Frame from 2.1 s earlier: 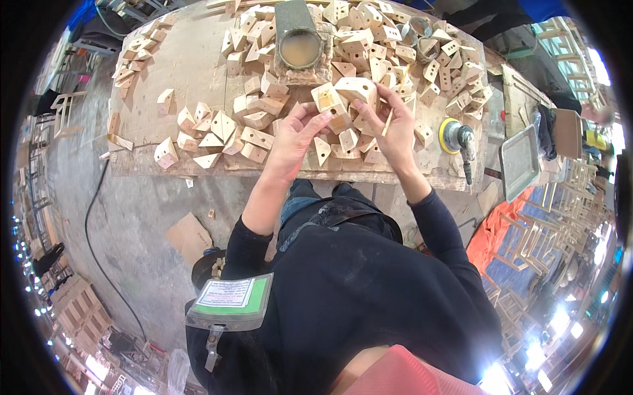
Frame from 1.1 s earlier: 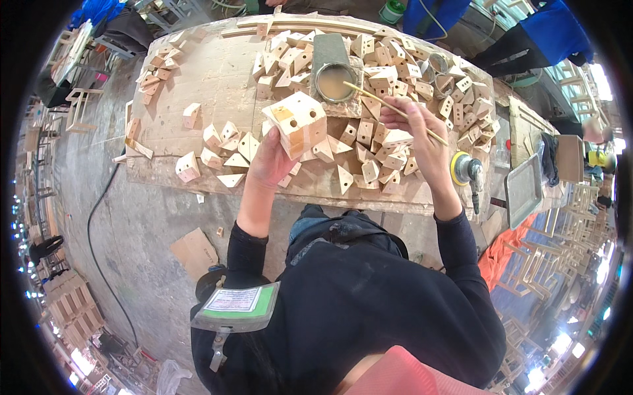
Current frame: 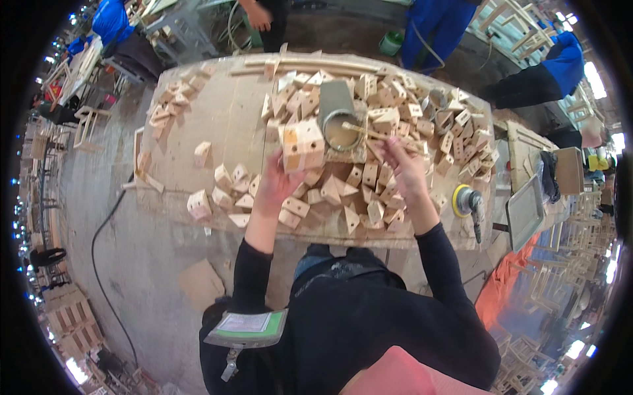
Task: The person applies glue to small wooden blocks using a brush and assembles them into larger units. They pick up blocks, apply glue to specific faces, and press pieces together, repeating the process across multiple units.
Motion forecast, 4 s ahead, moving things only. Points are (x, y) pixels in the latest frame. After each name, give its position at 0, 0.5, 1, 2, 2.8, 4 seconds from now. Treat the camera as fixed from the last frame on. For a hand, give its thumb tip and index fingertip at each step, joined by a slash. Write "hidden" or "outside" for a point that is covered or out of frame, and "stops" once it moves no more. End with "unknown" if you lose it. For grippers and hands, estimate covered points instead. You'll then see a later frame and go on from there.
thin wooden glue stick: (382, 137) (384, 133) (378, 145) (397, 152) stops
pair of drilled wooden blocks: (302, 146) (314, 149) (306, 151) (239, 60) hidden hidden
left hand: (276, 149)/(298, 138) (283, 149)/(316, 136) (271, 141)/(311, 131) (244, 60)/(233, 61) (203, 150)/(195, 146) (210, 153)/(204, 144)
right hand: (393, 139)/(387, 139) (393, 131)/(390, 130) (392, 141)/(393, 142) (408, 148)/(409, 151) (400, 143)/(405, 145) (396, 144)/(402, 148)

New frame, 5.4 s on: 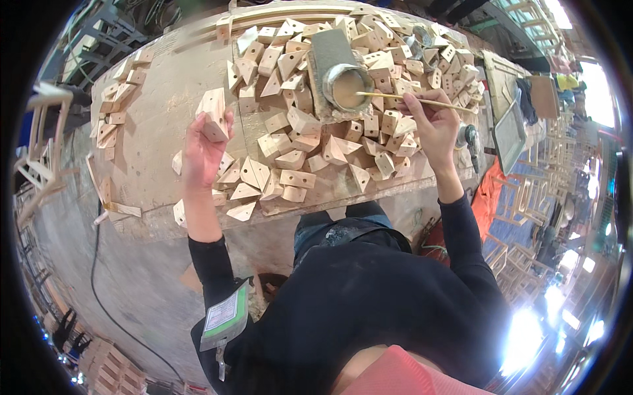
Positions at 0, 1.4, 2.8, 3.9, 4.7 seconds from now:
thin wooden glue stick: (413, 100) (419, 101) (406, 97) (408, 120) hidden
drilled wooden corner block: (213, 114) (346, 116) (256, 67) hidden hidden
left hand: (195, 115)/(216, 100) (327, 119)/(342, 105) (231, 69)/(250, 56) (210, 57)/(211, 48) (380, 63)/(372, 54)
right hand: (409, 98)/(413, 100) (428, 100)/(423, 98) (425, 96)/(422, 97) (411, 126)/(403, 114) (480, 109)/(478, 97)

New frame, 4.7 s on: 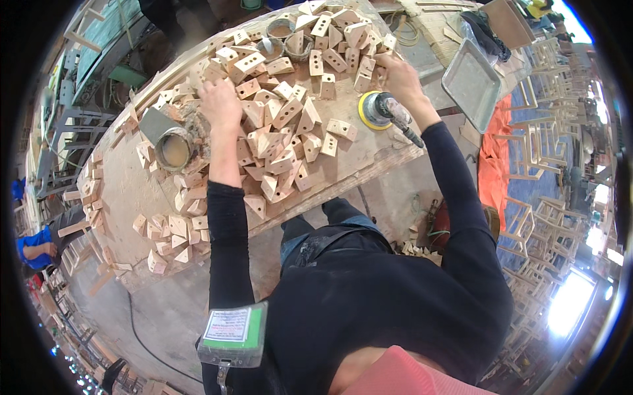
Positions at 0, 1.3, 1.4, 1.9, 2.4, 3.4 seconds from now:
thin wooden glue stick: hidden (350, 89) (349, 100) (367, 122) (357, 133) (346, 146)
drilled wooden corner block: hidden (246, 142) (251, 146) (279, 148) (255, 138) (292, 159)
drilled wooden corner block: (341, 128) (341, 128) (337, 128) (330, 118) (336, 114) (304, 132)
left hand: (229, 91)/(220, 86) (226, 145)/(239, 132) (231, 149)/(243, 137) (264, 150)/(270, 136) (259, 143)/(246, 133) (278, 164)/(283, 140)
right hand: (384, 68)/(375, 55) (345, 125)/(337, 108) (346, 137)/(341, 120) (338, 126)/(340, 101) (347, 123)/(348, 101) (318, 143)/(319, 123)

